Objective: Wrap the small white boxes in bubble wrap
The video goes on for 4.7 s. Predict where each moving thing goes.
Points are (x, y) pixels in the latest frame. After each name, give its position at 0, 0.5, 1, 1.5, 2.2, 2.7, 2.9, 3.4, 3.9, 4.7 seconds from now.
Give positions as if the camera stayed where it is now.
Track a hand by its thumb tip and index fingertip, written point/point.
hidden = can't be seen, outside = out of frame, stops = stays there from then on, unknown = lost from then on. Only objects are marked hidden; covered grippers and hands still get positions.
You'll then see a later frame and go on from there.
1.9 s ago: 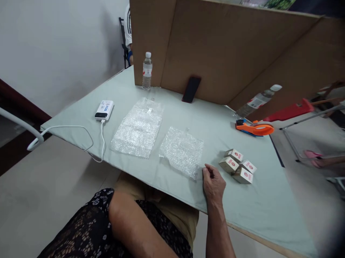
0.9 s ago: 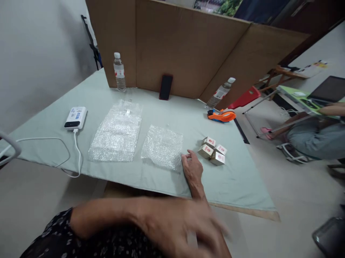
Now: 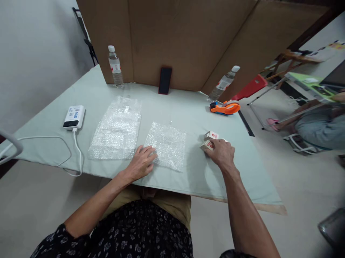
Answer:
small white box with red logo: (208, 147) (165, 147) (165, 149) (166, 148) (167, 148) (167, 149) (167, 150) (167, 151) stops
left hand: (150, 164)/(157, 158) (154, 161)/(157, 161) (155, 159)/(157, 160) (160, 152)/(160, 153) (162, 150)/(160, 152) (163, 149)/(161, 152) (165, 149)/(161, 153) (166, 149)/(162, 152) (166, 149)/(162, 152) (150, 150)/(147, 144)
right hand: (205, 148)/(208, 143) (164, 152)/(162, 139) (165, 154)/(163, 144) (171, 157)/(170, 145) (171, 150)/(172, 153) (171, 150)/(172, 154) (170, 150)/(172, 154) (170, 150)/(172, 154) (170, 157)/(166, 154) (165, 154)/(162, 152)

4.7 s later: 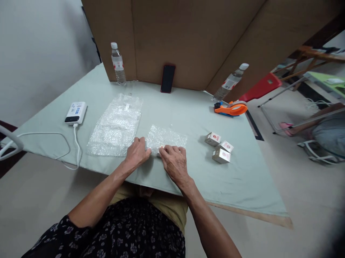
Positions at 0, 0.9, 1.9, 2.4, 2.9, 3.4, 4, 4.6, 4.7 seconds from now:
clear bubble wrap sheet: (167, 142) (172, 141) (173, 145) (168, 142) (166, 143) (165, 141) (166, 143) (167, 149) (166, 149)
left hand: (148, 148)/(145, 142) (160, 148)/(160, 147) (163, 152)/(166, 152) (164, 152)/(167, 152) (163, 153)/(168, 144) (165, 150)/(166, 143) (164, 153)/(169, 148) (164, 153)/(167, 147) (163, 152)/(163, 141)
right hand: (162, 152)/(159, 151) (164, 153)/(161, 152) (175, 153)/(186, 144) (171, 150)/(177, 141) (169, 155)/(169, 143) (169, 157)/(165, 138) (168, 140)/(170, 139) (166, 140)/(166, 142) (167, 142)/(165, 142)

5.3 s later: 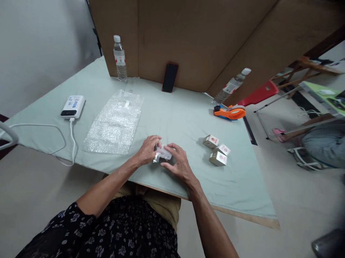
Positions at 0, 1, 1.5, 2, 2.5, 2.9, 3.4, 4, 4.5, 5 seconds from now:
small white box with red logo: (162, 156) (159, 155) (160, 154) (160, 155) (161, 154) (161, 155) (159, 154) (156, 154) (160, 153) (191, 134)
clear bubble wrap sheet: (163, 153) (160, 153) (161, 151) (161, 153) (161, 151) (162, 152) (159, 153) (156, 154) (160, 153) (191, 134)
left hand: (159, 152)/(160, 149) (161, 153)/(161, 136) (161, 154)/(162, 136) (161, 154)/(163, 137) (161, 154)/(163, 138) (162, 153)/(163, 137) (163, 152)/(160, 148) (154, 159)/(159, 147) (157, 150)/(161, 143) (159, 149)/(162, 142)
right hand: (161, 160)/(162, 147) (166, 151)/(167, 147) (164, 152)/(162, 149) (172, 150)/(169, 148) (167, 150)/(165, 149) (164, 151)/(164, 145) (162, 151)/(159, 151) (160, 154)/(156, 152) (159, 158)/(158, 147) (188, 139)/(190, 130)

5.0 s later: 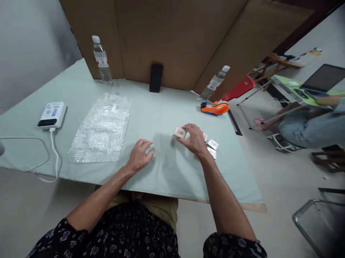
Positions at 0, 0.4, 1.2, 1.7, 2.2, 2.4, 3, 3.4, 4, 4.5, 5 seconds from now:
small white box with red logo: (181, 133) (188, 130) stops
small white box with red logo: (204, 137) (196, 144) (181, 155) (182, 156) (182, 156) (182, 156) (178, 152) (149, 155) (149, 153) (150, 154) (151, 159)
clear bubble wrap sheet: (181, 133) (188, 130) stops
clear bubble wrap sheet: (99, 137) (99, 137) (99, 137) (97, 135) (126, 148) (144, 154) (149, 152) (145, 152) (145, 149) (149, 142) (151, 146)
left hand: (151, 151)/(153, 144) (150, 152)/(153, 149) (130, 162)/(135, 158) (92, 170)/(94, 170) (100, 146)/(111, 149) (129, 160)/(126, 149) (131, 158)/(129, 145) (125, 161)/(125, 148) (136, 170)/(139, 171) (140, 153)/(143, 152) (147, 155)/(149, 157)
right hand: (178, 138)/(179, 129) (186, 132)/(187, 125) (181, 156)/(183, 149) (107, 157)/(104, 159) (146, 170)/(139, 173) (155, 184)/(152, 180) (172, 156)/(176, 147) (147, 159)/(148, 148) (150, 157)/(150, 145) (156, 151)/(156, 154) (156, 156)/(156, 158)

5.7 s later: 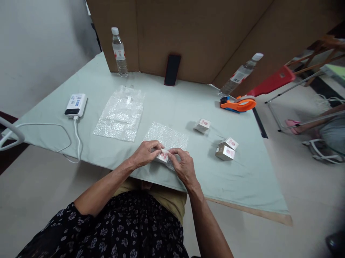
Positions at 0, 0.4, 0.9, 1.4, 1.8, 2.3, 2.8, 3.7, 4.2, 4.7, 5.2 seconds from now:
clear bubble wrap sheet: (166, 143) (166, 145) (163, 144) (162, 144) (169, 144) (173, 149) (170, 149) (166, 145) stops
left hand: (159, 151)/(161, 153) (159, 152)/(161, 153) (148, 149)/(149, 144) (143, 151)/(138, 152) (158, 152)/(157, 151) (162, 156)/(163, 159) (162, 159)/(163, 158) (163, 160)/(165, 158) (163, 162)/(167, 146) (162, 158)/(165, 145) (163, 158)/(167, 153)
right hand: (169, 154)/(168, 155) (174, 153)/(174, 155) (161, 162)/(157, 155) (159, 160)/(157, 156) (159, 164)/(159, 157) (178, 169)/(178, 160) (173, 159)/(185, 152) (168, 156)/(168, 147) (166, 162)/(161, 146) (172, 155)/(172, 145) (169, 148)/(164, 148)

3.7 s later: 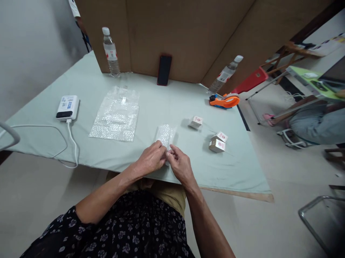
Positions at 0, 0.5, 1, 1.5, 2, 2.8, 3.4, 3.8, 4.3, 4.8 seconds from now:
clear bubble wrap sheet: (165, 142) (165, 141) (163, 144) (164, 143) (165, 144) (163, 145) (167, 149) (166, 145) (164, 149) (167, 155)
left hand: (163, 157)/(164, 155) (163, 159)/(166, 143) (162, 155)/(163, 143) (163, 155)/(167, 150) (164, 155)/(168, 153) (163, 155)/(167, 153) (162, 155)/(167, 152) (163, 155)/(168, 151) (161, 151)/(160, 143) (159, 153)/(163, 146)
right hand: (168, 152)/(167, 144) (167, 158)/(161, 143) (172, 151)/(171, 142) (168, 145)/(163, 146) (174, 141)/(172, 138) (165, 134)/(171, 138) (169, 140)/(169, 141) (162, 133)/(161, 134) (165, 143)/(160, 142) (164, 165)/(167, 144)

